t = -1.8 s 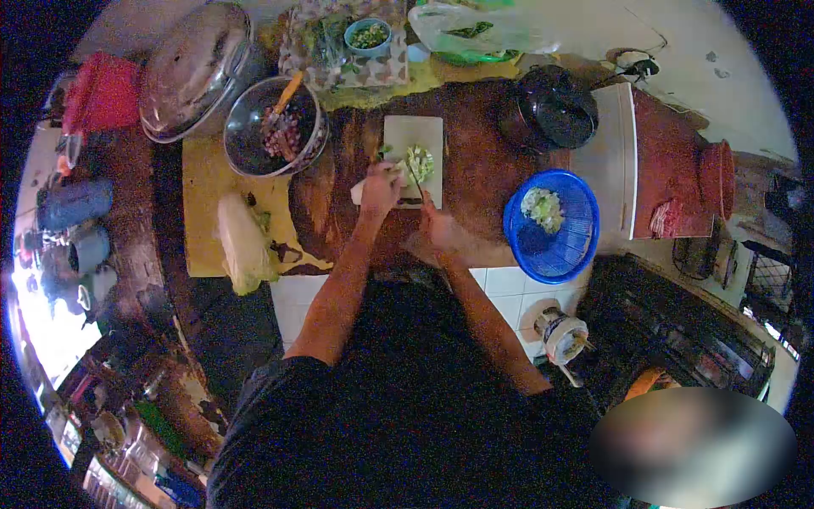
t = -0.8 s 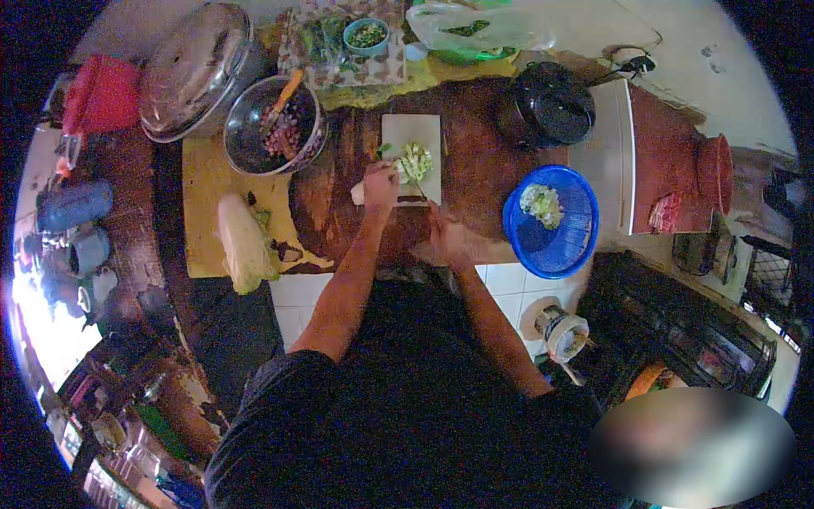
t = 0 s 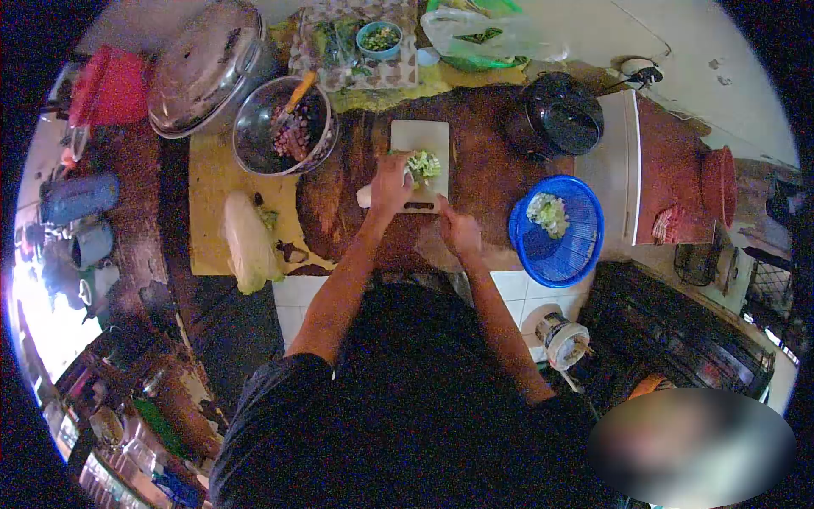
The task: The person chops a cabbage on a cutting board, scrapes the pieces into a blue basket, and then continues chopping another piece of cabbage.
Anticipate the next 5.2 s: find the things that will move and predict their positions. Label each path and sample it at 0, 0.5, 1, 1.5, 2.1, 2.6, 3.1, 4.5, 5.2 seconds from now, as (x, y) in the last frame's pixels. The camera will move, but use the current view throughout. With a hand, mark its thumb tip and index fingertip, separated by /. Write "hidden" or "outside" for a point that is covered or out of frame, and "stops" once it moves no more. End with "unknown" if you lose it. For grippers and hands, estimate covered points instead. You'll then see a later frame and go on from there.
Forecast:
kitchen knife: (430, 193) (426, 178) (430, 168) (441, 176) (441, 187) (423, 183) (430, 187) (439, 203) (456, 181)
cabbage leaf stalks: (382, 191) (384, 190) (383, 189) (384, 188) (390, 183) (383, 184) (384, 185) (396, 183) (444, 207)
left hand: (408, 173)/(409, 153) (411, 165)/(410, 159) (411, 162)/(411, 157) (413, 163)/(413, 156) (404, 188)/(400, 167) (395, 192)/(395, 174) (395, 176)/(379, 163) (402, 184)/(395, 173) (406, 193)/(412, 186)
right hand: (443, 214)/(440, 196) (424, 200)/(425, 185) (435, 190)/(435, 169) (444, 190)/(444, 174) (441, 203)/(444, 190) (428, 197)/(428, 182) (433, 200)/(434, 186) (441, 223)/(446, 217) (458, 207)/(450, 204)

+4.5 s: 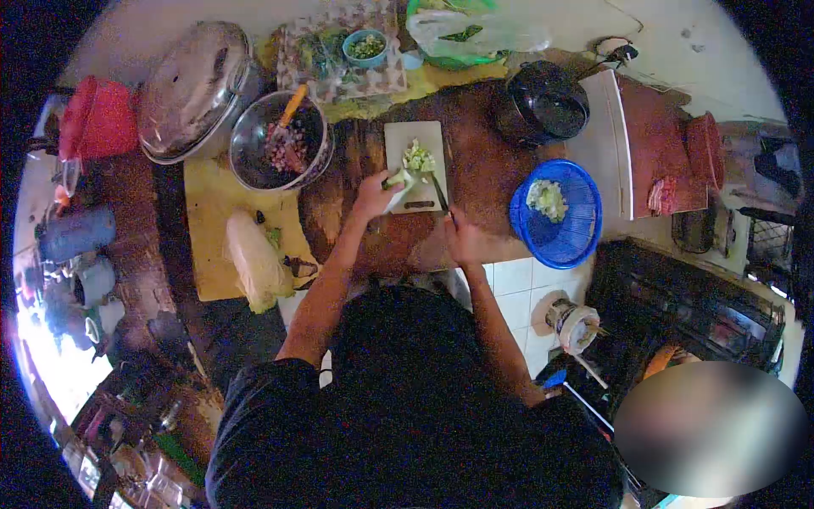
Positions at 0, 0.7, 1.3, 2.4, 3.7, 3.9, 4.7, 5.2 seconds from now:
kitchen knife: (441, 200) (458, 175) (463, 188) (475, 167) (467, 164) (473, 160) (452, 182) (453, 201)
cabbage leaf stalks: (397, 186) (450, 201) (450, 200) (453, 187) (442, 204) (443, 200) (399, 183) (392, 189)
left hand: (403, 186)/(395, 176) (411, 192)/(416, 185) (426, 192)/(420, 184) (442, 187)/(434, 178) (440, 195)/(441, 182) (441, 188)/(436, 171) (410, 195)/(407, 171) (412, 195)/(406, 179)
right hand: (446, 219)/(450, 213) (463, 200)/(455, 197) (461, 200)/(454, 198) (465, 193)/(464, 189) (463, 192)/(462, 190) (464, 193)/(464, 192) (453, 195)/(450, 204) (453, 218)/(457, 214)

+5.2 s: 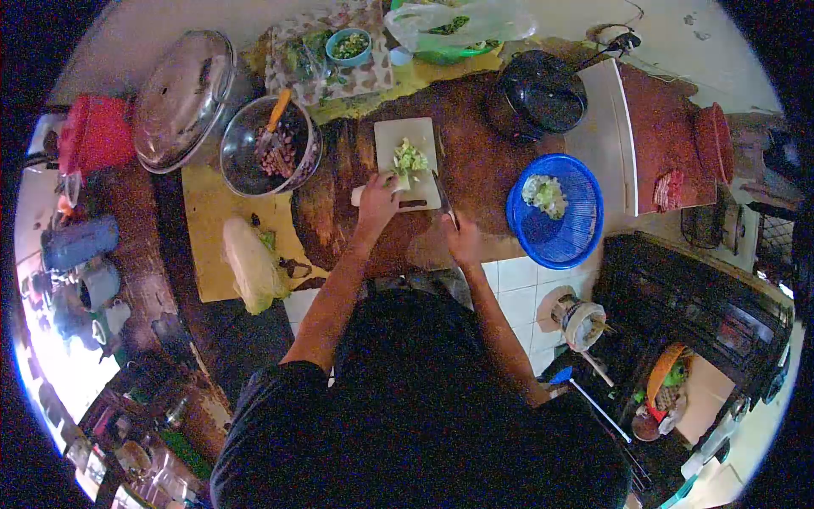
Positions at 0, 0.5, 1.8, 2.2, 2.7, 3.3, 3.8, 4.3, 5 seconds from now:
kitchen knife: (444, 200) (415, 197) (412, 197) (411, 199) (415, 204) (412, 198) (422, 182) (425, 197) (423, 193)
right hand: (443, 217)/(449, 213) (420, 228)/(420, 199) (418, 226)/(418, 197) (418, 231)/(418, 205) (423, 238)/(424, 211) (426, 231)/(422, 206) (439, 210)/(432, 193) (445, 219)/(434, 208) (429, 211)/(432, 202)

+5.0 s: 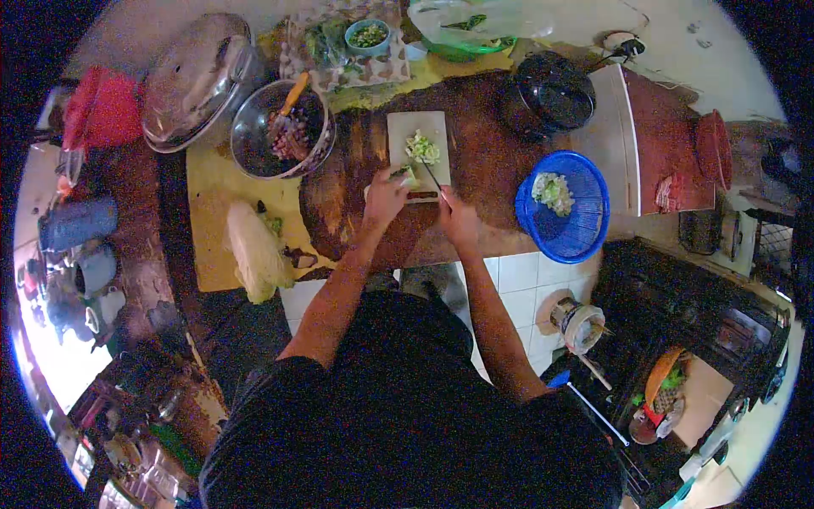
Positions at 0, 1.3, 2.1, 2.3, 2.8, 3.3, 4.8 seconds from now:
kitchen knife: (436, 183) (425, 199) (424, 182) (428, 191) (427, 183) (439, 188) (421, 186)
right hand: (441, 201)/(445, 193) (436, 229)/(439, 212) (422, 211)/(431, 193) (432, 207)/(435, 194) (427, 214)/(430, 204) (445, 211)/(447, 199) (428, 203)/(428, 190)

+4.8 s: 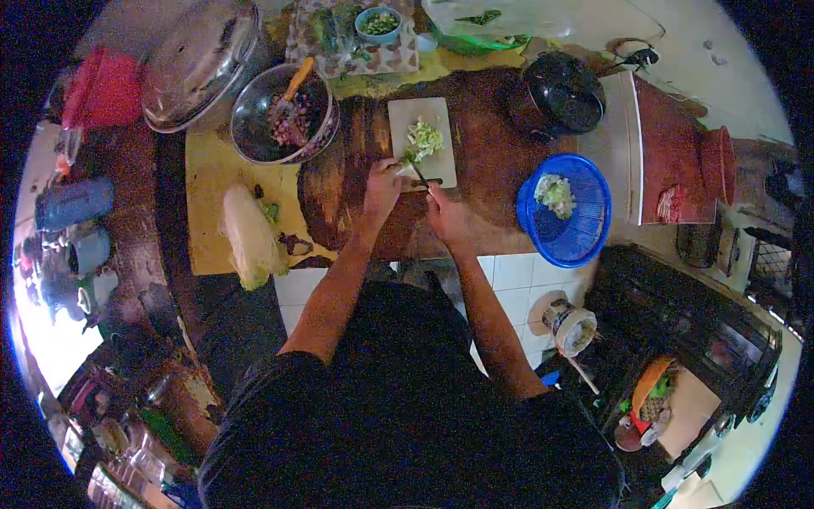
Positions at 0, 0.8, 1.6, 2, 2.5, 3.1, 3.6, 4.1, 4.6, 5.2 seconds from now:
kitchen knife: (422, 179) (456, 158) (446, 129) (457, 140) (403, 208) (408, 183) (406, 180) (391, 171) (427, 191) (429, 211)
cabbage leaf stalks: (392, 176) (398, 173) (379, 194) (378, 199) (370, 207) (354, 205) (340, 207) (371, 228) (360, 195) (379, 217)
white cutting board: (422, 143) (423, 147) (414, 162) (412, 175) (406, 186) stops
pile of chopped cabbage: (425, 140) (425, 140) (423, 157) (418, 173) (414, 184) stops
left hand: (402, 179)/(400, 165) (402, 182)/(396, 162) (386, 207)/(376, 185) (388, 213)/(374, 189) (374, 224)/(367, 198) (354, 192)/(366, 186) (335, 189)/(353, 192) (381, 195)/(398, 204) (364, 205)/(361, 198) (379, 228)/(382, 214)
right hand: (429, 197)/(430, 183) (454, 177)/(460, 184) (451, 144)/(460, 143) (460, 157)/(469, 154) (409, 228)/(418, 222) (403, 196)/(393, 198) (388, 215)/(403, 212) (387, 211)/(404, 207) (424, 201)/(437, 199) (428, 219)/(438, 212)

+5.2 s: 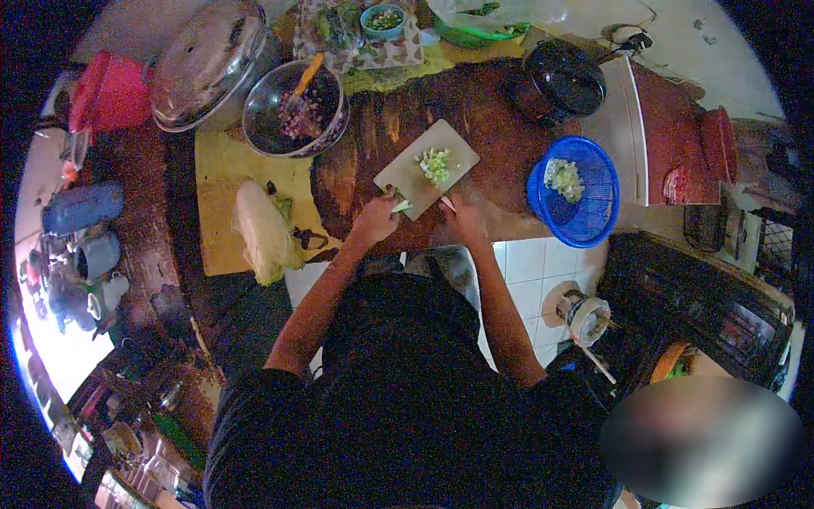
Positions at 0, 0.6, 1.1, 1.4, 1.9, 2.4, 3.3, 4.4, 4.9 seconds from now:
kitchen knife: (443, 199) (456, 205) (446, 194) (431, 198) (419, 198) (419, 203) (423, 205) (413, 192) (420, 198)
cabbage leaf stalks: (394, 206) (385, 202) (403, 184) (398, 184) (395, 190) stops
left hand: (394, 217)/(396, 204) (380, 211)/(384, 195) (405, 196)/(405, 170) (399, 195)/(400, 175) (405, 191)/(397, 176) (403, 190)/(404, 182) (400, 189)/(397, 182) stops
right hand: (443, 206)/(451, 199) (452, 209)/(460, 203) (453, 212)/(462, 211) (439, 218)/(446, 213) (426, 227)/(428, 200) (424, 229)/(426, 204) (434, 233)/(434, 212) (422, 213)/(420, 194) (431, 228)/(431, 204)

